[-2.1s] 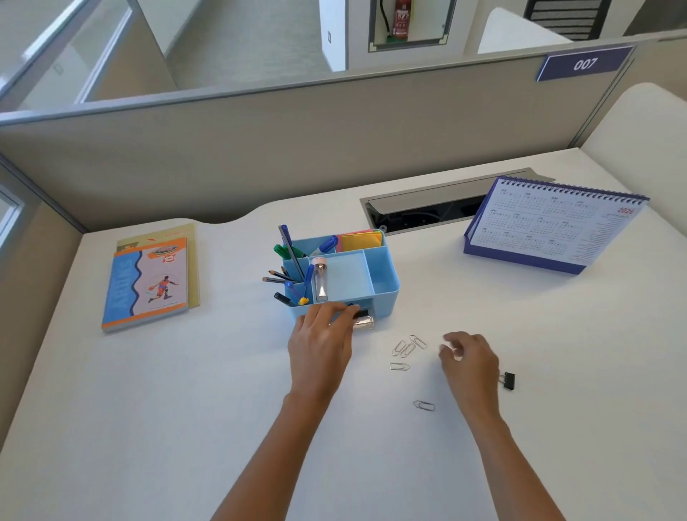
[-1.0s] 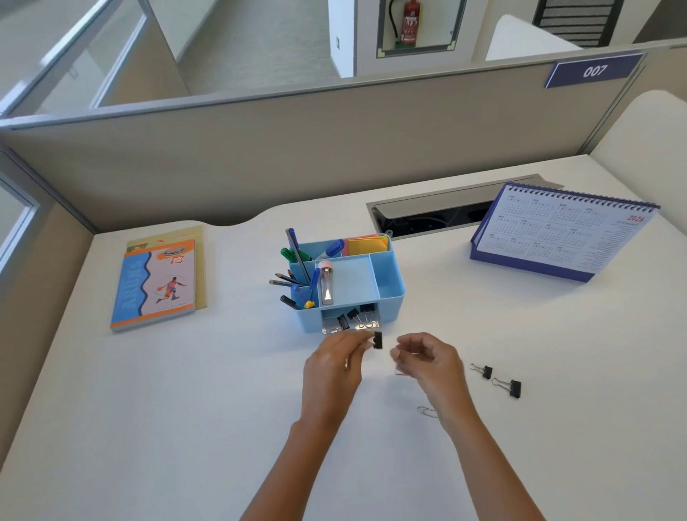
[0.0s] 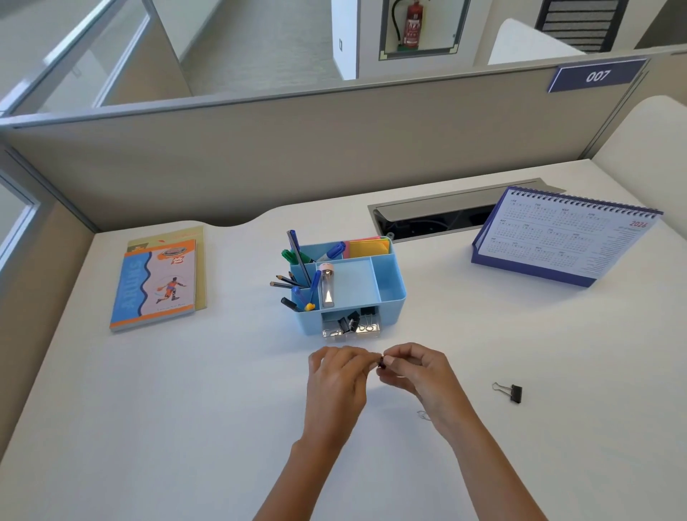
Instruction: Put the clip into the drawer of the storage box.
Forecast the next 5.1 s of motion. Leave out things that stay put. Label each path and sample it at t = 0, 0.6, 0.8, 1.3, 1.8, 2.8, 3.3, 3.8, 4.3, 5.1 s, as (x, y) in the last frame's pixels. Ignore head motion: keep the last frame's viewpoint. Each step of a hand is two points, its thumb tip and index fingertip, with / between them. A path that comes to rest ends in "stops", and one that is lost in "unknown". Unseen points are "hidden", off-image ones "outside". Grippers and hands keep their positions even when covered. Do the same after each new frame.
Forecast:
upper translucent drawer: (351, 325) (351, 325) (351, 325) (351, 325) (351, 325) (351, 317) (349, 310) stops
black binder clip: (381, 362) (345, 326) (346, 326) (349, 328) (349, 328) hidden hidden hidden hidden hidden
black binder clip: (514, 393) (486, 388) (477, 386) (453, 382) (365, 338) hidden hidden hidden hidden hidden
left hand: (370, 361)/(378, 355) (332, 322)/(336, 321) (332, 325)/(335, 324) (355, 350)/(359, 344) (347, 346)/(354, 335) (327, 332)/(315, 309) (322, 313)/(313, 304) (312, 318)/(313, 307) (311, 317)/(312, 304) (314, 330)/(315, 309)
right hand: (387, 360)/(383, 358) (460, 371)/(456, 366) (501, 384)/(500, 368) (448, 387)/(442, 382) (368, 343)/(371, 340) (377, 323)/(380, 291) (382, 313)/(395, 312) (352, 331)/(361, 325) (342, 324)/(359, 324) (434, 358)/(430, 344)

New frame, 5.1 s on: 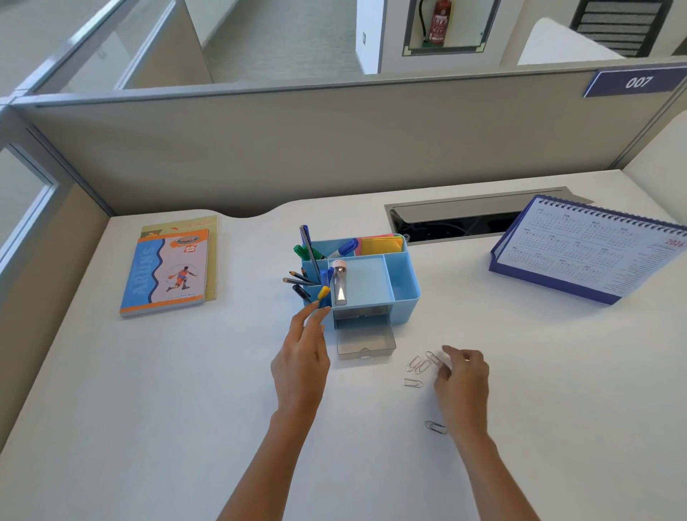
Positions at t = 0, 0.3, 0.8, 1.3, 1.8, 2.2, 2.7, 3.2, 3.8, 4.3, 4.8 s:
silver paper clip: (443, 359) (426, 362) (413, 360) (379, 370) (348, 337) hidden hidden hidden hidden hidden hidden
silver paper clip: (423, 366) (423, 366) (423, 366) (404, 373) (388, 379) (372, 356) (357, 338) (350, 341) hidden hidden hidden
silver paper clip: (414, 363) (414, 363) (414, 363) (414, 363) (414, 363) (414, 363) (414, 363) (396, 396) (373, 354) (352, 346) hidden
silver paper clip: (413, 382) (413, 382) (413, 382) (413, 382) (413, 382) (413, 382) (413, 382) (413, 382) (413, 382) (381, 416) (360, 347)
left hand: (324, 331)/(327, 310) (351, 362)/(355, 348) (373, 376)/(379, 370) (366, 367)/(380, 363) (341, 334)/(343, 324) (364, 353)/(370, 349) (356, 330)/(356, 326) (344, 340)/(346, 329) (363, 344)/(367, 340) (347, 341)/(350, 330) (356, 342)/(362, 334)
right hand: (446, 368)/(442, 353) (434, 364)/(430, 365) (424, 359)/(420, 355) (383, 370)/(379, 365) (399, 375)/(388, 368) (376, 352)/(373, 349) (391, 351)/(386, 347) (404, 392)/(394, 393) (383, 359)/(379, 353) (389, 408)/(381, 413) (387, 353)/(384, 346)

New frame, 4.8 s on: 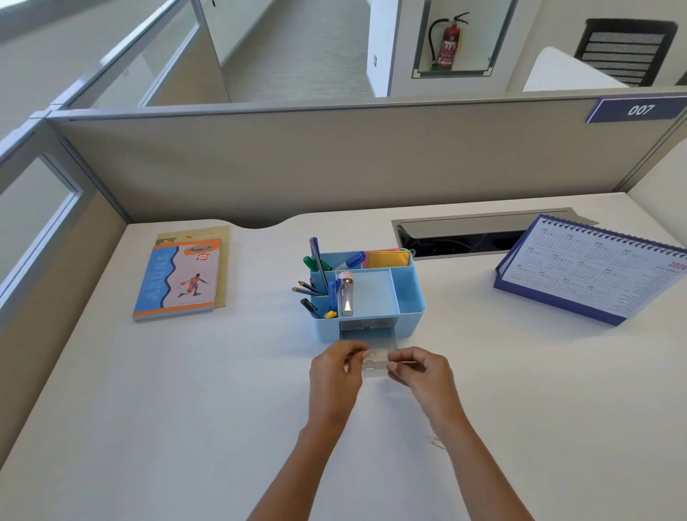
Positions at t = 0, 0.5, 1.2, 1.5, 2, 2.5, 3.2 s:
light blue storage box: (366, 294) (366, 294) (366, 294) (366, 294) (366, 294) (366, 293) (349, 235)
lower translucent drawer: (372, 350) (372, 350) (372, 350) (372, 350) (369, 353) (366, 329) (348, 268)
silver paper clip: (366, 356) (352, 350) hidden hidden hidden hidden hidden
silver paper clip: (436, 443) (434, 447) (373, 369) (361, 345) hidden hidden hidden
left hand: (361, 353)/(367, 345) (340, 347)/(347, 335) (364, 369)/(372, 362) (352, 341)/(355, 329) (355, 362)/(320, 331) (341, 332)/(306, 313) (324, 267)/(304, 257)
right hand: (391, 365)/(388, 357) (434, 447)/(435, 448) (375, 372)/(377, 368) (376, 342)/(374, 334) (382, 369)/(423, 324) (378, 327)/(413, 303) (361, 266)/(390, 245)

